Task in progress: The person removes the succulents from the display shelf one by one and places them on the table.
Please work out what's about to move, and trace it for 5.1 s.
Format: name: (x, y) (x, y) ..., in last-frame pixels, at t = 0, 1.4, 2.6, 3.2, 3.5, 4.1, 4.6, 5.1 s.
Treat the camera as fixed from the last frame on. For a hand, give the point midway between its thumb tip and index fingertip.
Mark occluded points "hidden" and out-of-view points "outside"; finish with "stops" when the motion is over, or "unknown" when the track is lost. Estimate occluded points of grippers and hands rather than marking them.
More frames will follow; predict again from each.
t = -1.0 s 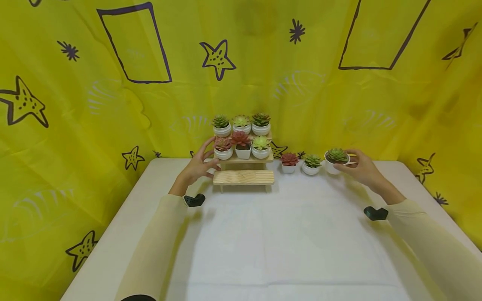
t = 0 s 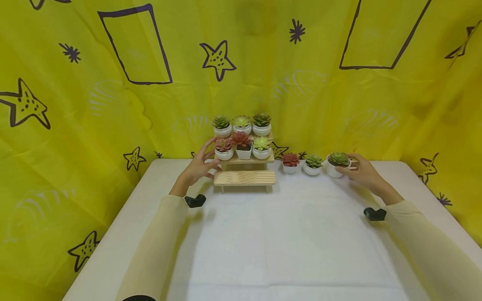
right hand: (346, 160) (347, 159) (332, 135) (316, 131) (307, 130) (290, 133) (276, 140) (270, 145)

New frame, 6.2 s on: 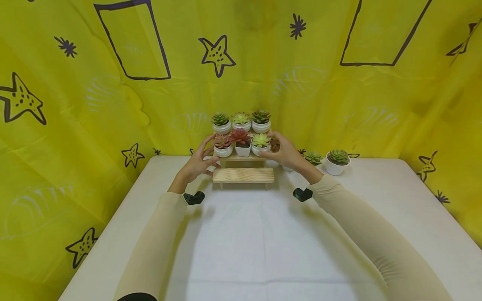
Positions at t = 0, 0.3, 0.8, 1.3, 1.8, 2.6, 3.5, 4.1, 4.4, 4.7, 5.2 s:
pale green succulent in round white pot: (261, 145) (261, 144) (261, 144) (266, 143) (273, 141) (278, 148) (286, 163) (290, 171) (290, 174) stops
right hand: (266, 145) (266, 145) (266, 145) (272, 144) (278, 142) (284, 149) (292, 164) (297, 172) (297, 174) (296, 176) (295, 178)

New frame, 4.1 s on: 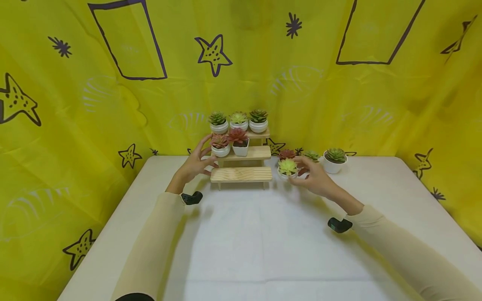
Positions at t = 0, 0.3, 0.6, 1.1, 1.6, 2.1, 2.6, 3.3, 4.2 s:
right hand: (294, 171) (294, 173) (293, 175) (293, 177) (294, 177) (294, 177) (294, 177) (297, 172) (302, 154)

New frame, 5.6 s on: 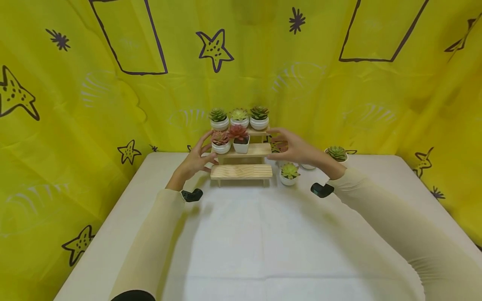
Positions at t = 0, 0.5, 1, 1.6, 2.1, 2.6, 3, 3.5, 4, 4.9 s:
spiky red succulent in square white pot: (240, 139) (240, 139) (240, 139) (240, 139) (240, 139) (239, 139) (240, 139) (244, 137) (248, 136) (274, 141)
right hand: (270, 144) (257, 141) (251, 142) (248, 142) (247, 142) (247, 142) (248, 142) (252, 141) (256, 139) (281, 146)

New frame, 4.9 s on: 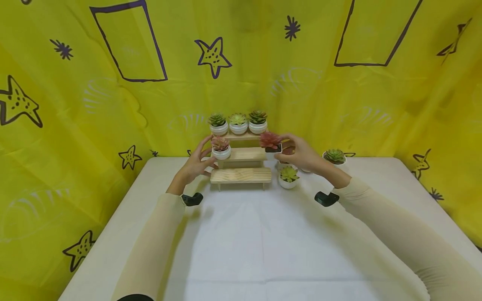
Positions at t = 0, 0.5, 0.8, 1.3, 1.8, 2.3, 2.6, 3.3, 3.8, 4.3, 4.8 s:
spiky red succulent in square white pot: (272, 145) (296, 152) (306, 156) (312, 162) (313, 168) (313, 172) stops
right hand: (279, 149) (304, 155) (313, 160) (320, 165) (321, 172) (320, 175) (321, 176) (321, 176) (322, 176) (322, 176) (329, 173)

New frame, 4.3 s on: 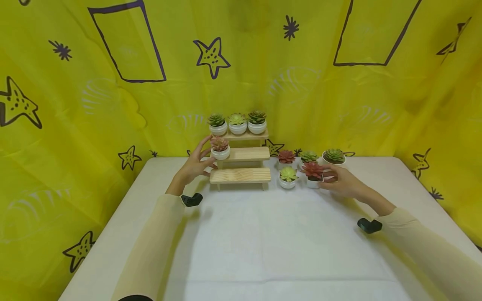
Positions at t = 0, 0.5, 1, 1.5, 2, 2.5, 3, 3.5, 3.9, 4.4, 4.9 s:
right hand: (322, 176) (328, 173) (330, 167) (328, 163) (315, 159) (294, 154) (273, 149) (255, 148) (244, 148) (234, 149) (226, 149)

